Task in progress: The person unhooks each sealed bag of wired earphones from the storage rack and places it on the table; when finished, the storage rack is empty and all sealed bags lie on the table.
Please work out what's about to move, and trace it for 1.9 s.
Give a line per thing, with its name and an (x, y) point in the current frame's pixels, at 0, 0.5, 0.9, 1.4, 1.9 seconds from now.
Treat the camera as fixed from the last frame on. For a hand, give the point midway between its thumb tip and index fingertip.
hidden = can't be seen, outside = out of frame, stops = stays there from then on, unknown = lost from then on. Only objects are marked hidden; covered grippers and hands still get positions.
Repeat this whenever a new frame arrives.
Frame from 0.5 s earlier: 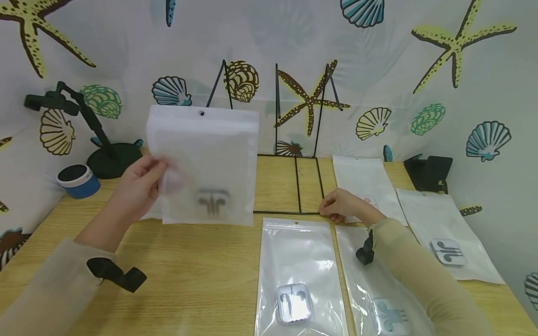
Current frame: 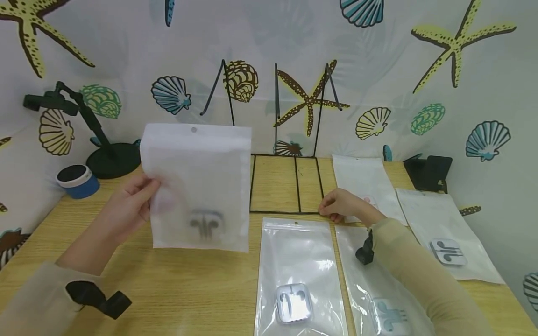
white sealed bag of wired earphones: (198, 189) (203, 224) (206, 239) (207, 254) (209, 272)
left hand: (163, 177) (169, 207) (176, 216) (176, 223) (179, 236)

